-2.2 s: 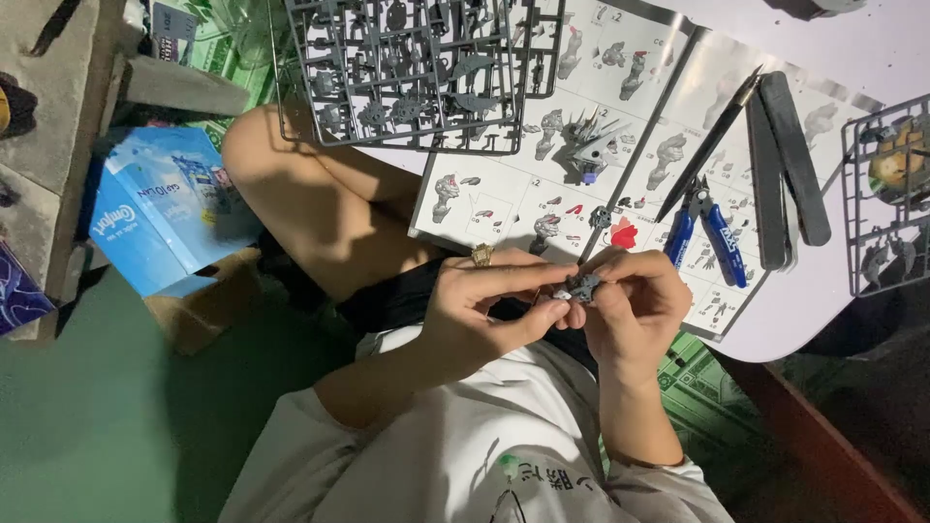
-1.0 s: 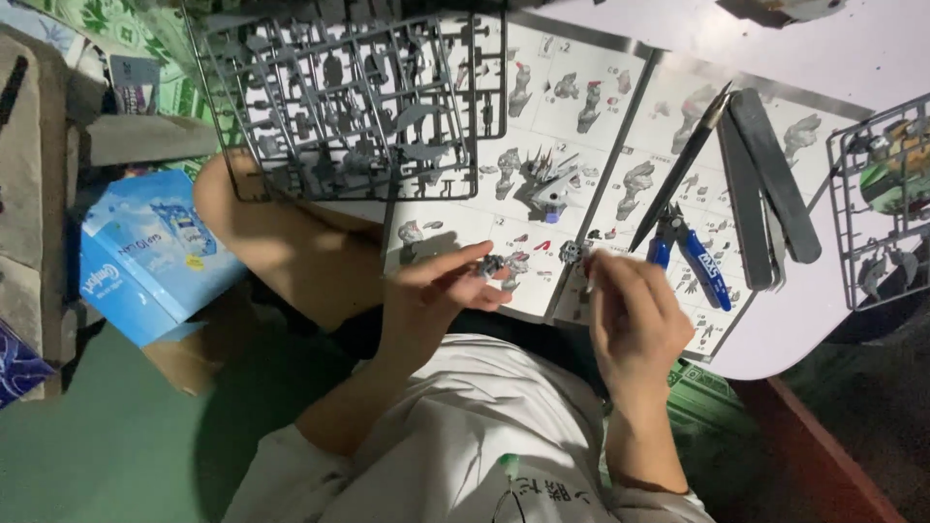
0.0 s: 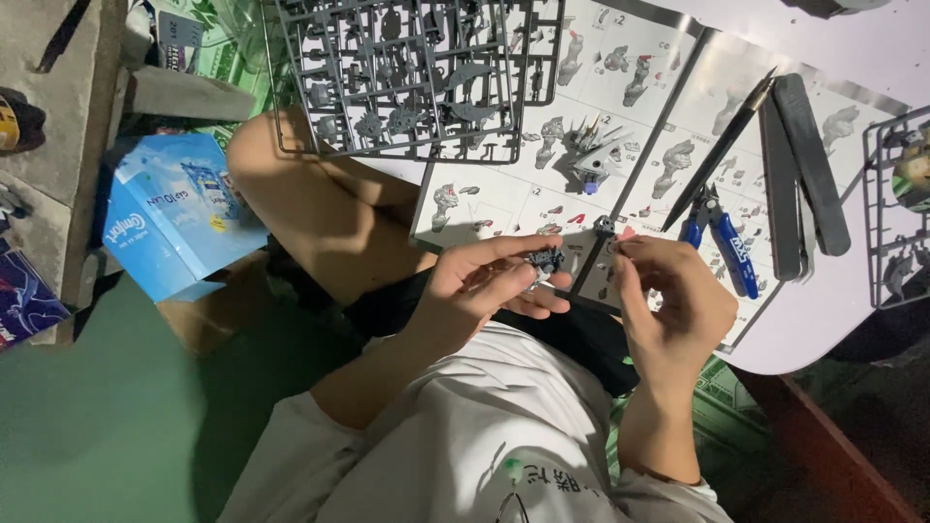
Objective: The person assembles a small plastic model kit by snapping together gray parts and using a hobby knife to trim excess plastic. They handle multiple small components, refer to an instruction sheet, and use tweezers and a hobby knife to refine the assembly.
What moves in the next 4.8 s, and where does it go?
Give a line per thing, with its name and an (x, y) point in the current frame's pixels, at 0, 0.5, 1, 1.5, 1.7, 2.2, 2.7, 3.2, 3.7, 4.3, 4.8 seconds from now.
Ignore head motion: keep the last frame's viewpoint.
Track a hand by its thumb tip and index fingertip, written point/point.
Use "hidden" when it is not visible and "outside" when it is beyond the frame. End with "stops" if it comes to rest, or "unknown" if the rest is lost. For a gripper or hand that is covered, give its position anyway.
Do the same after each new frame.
gray and white model subassembly: (543, 263) (542, 252) (533, 196) (543, 142) (544, 140) (551, 147) (557, 147) (566, 144) (580, 145) (588, 192) (574, 194)
left hand: (531, 270)/(556, 239) (536, 267)/(559, 232) (528, 207)/(524, 170) (539, 159)/(542, 118) (549, 155)/(551, 120) (552, 163)/(551, 120) (558, 168)/(556, 121) (563, 166)/(570, 113) (579, 168)/(583, 122) (585, 207)/(604, 172) (580, 207)/(596, 171)
right hand: (616, 253)/(622, 255) (659, 225)/(655, 213) (656, 205)/(649, 198) (637, 198)/(645, 194) (640, 196)/(645, 190) (635, 204)/(644, 194) (634, 197)/(644, 192) (638, 197)/(648, 192) (643, 195)/(650, 195) (656, 191)/(659, 194) (669, 194)/(670, 195)

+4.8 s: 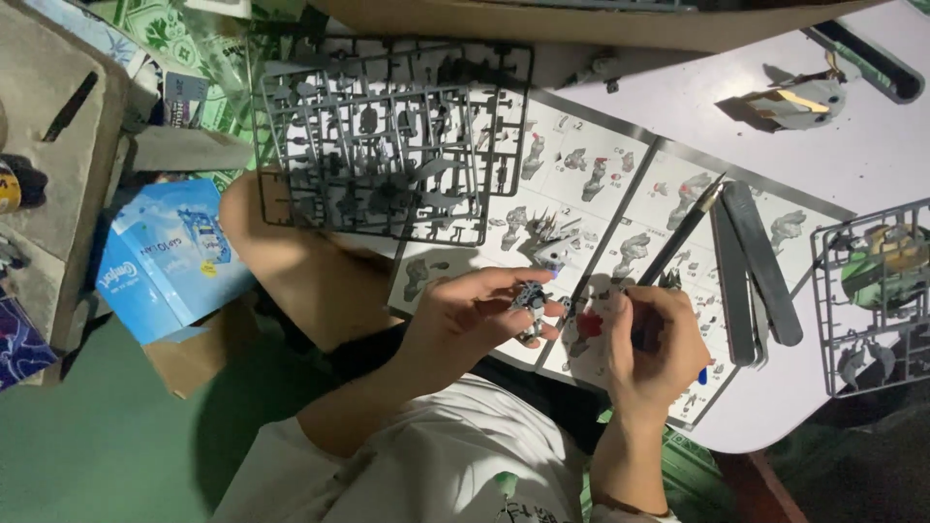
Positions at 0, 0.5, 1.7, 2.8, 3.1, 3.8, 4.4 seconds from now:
gray and white model subassembly: (529, 301) (539, 263) (546, 269) (519, 377) (520, 383) (527, 372) (534, 367)
tiny dark gray model part: hidden hidden hidden (536, 391) (532, 384) (534, 375) (546, 366)
left hand: (532, 317)/(551, 278) (530, 279)/(542, 240) (528, 287)/(549, 249) (504, 377)/(530, 343) (514, 378)/(534, 350) (522, 370)/(536, 351) (531, 373)/(554, 339)
right hand: (627, 289)/(629, 291) (629, 296)/(632, 302) (624, 297)/(631, 297) (541, 390)/(539, 394) (538, 386)/(538, 390) (536, 369)/(534, 374) (557, 371)/(558, 361)

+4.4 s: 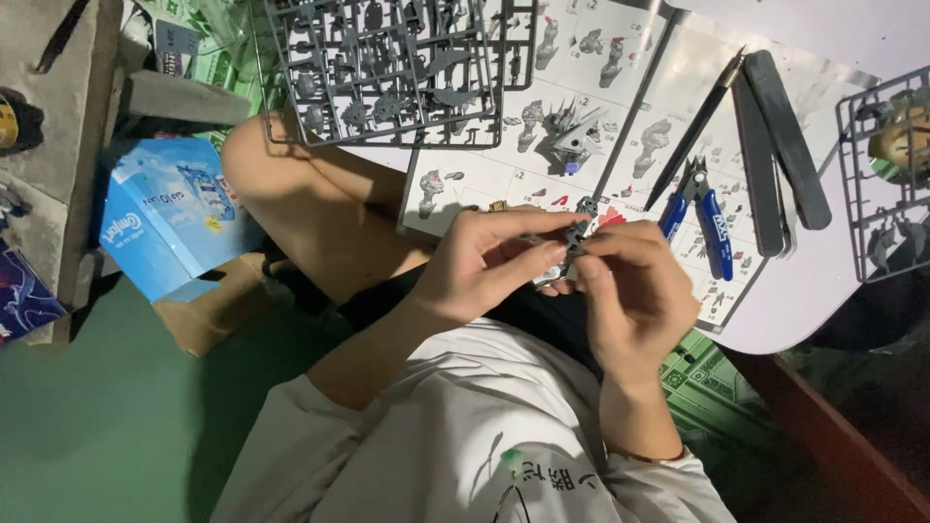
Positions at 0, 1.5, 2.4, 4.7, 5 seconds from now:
gray and white model subassembly: (564, 250) (570, 265) (570, 271) hidden (611, 249)
left hand: (561, 253)/(583, 219) (566, 252)/(579, 234) (554, 261)/(582, 240) (574, 235)/(586, 222) (597, 260)/(613, 233)
right hand: (587, 251)/(588, 242) (573, 252)/(585, 252) (584, 247)/(592, 248) (694, 196)/(604, 213) (621, 264)/(636, 239)

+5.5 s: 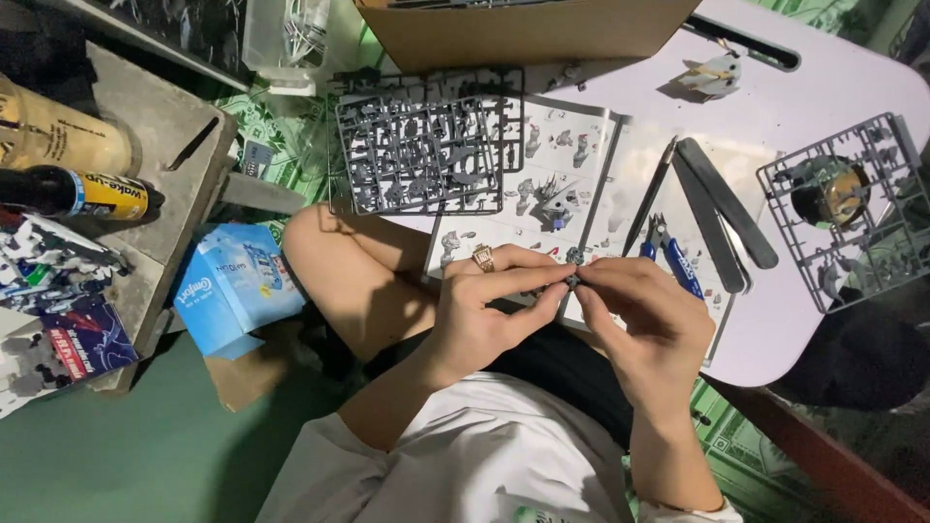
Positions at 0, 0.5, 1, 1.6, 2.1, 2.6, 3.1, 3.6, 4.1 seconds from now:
gray and white model subassembly: (571, 280) (565, 275) (561, 268) (502, 272) (481, 247) (422, 204) (539, 264) (562, 314) (580, 343)
round gray model part: (575, 256) (575, 256) (575, 256) (575, 256) (573, 254) (575, 256) (621, 276) (647, 335) (654, 341)
left hand: (562, 288)/(571, 273) (560, 279)/(567, 267) (556, 270)/(564, 256) (500, 281)/(512, 257) (482, 256)/(491, 229) (420, 213)/(423, 181) (558, 292)/(556, 236) (577, 338)/(588, 284) (590, 360)/(591, 316)
right hand: (577, 285)/(582, 271) (573, 275)/(570, 265) (569, 263)/(569, 253) (571, 262)/(574, 246) (569, 265)/(572, 248) (565, 264)/(572, 252) (623, 297)/(623, 261) (636, 354)/(656, 326) (643, 360)/(665, 333)

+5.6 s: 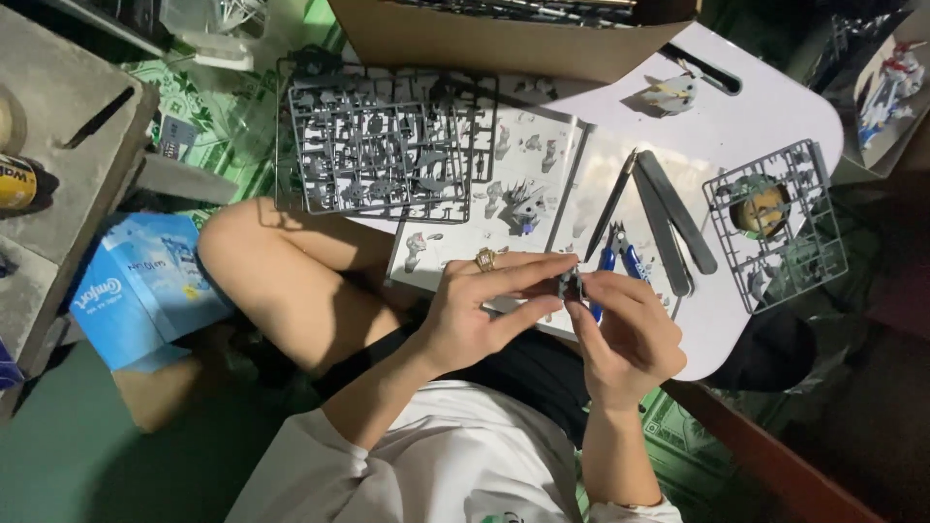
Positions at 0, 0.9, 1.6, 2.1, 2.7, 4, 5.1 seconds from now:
gray and white model subassembly: (565, 285) (557, 297) (557, 298) (555, 312) (545, 337) (546, 350) (553, 378)
round gray model part: (580, 288) (570, 295) (562, 301) (561, 313) (554, 337) (553, 350) (564, 377)
left hand: (563, 302)/(576, 262) (566, 314)/(572, 276) (558, 317)/(562, 276) (557, 335)/(560, 299) (547, 363)/(550, 325) (545, 374)/(550, 338) (551, 404)/(561, 371)
right hand: (571, 292)/(589, 283) (563, 300)/(583, 287) (547, 315)/(571, 284) (556, 323)/(580, 299) (554, 334)/(574, 320) (547, 349)/(569, 330) (569, 364)/(584, 356)

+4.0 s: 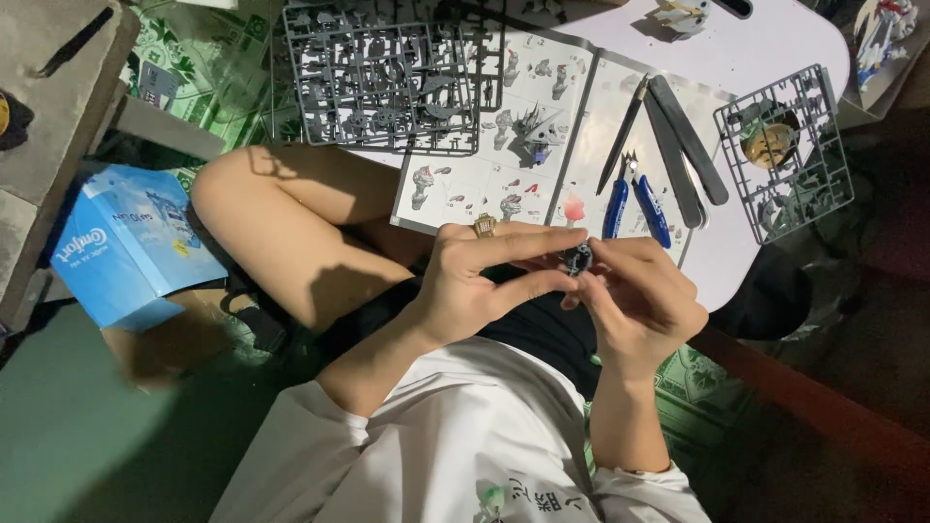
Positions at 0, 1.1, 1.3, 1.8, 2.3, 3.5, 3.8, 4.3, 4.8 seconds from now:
gray and white model subassembly: (573, 260) (582, 286) (584, 289) (581, 296) (582, 298) (592, 306) (586, 298) (589, 309) (585, 309)
round gray model part: (580, 259) (593, 284) (595, 286) (592, 294) (595, 295) (608, 299) (620, 312) (627, 302) (630, 300)
left hand: (574, 282)/(582, 236) (583, 306)/(597, 264) (580, 308)/(598, 269) (579, 319)/(600, 273) (585, 322)/(594, 278) (588, 326)/(610, 283) (571, 312)/(593, 271) (586, 331)/(596, 280) (592, 333)/(600, 280)
right hand: (570, 265)/(594, 243) (593, 280)/(610, 268) (588, 284)/(611, 272) (588, 292)/(610, 282) (589, 301)/(613, 279) (602, 301)/(624, 288) (606, 320)/(626, 293) (621, 320)/(620, 284) (616, 317)/(616, 283)

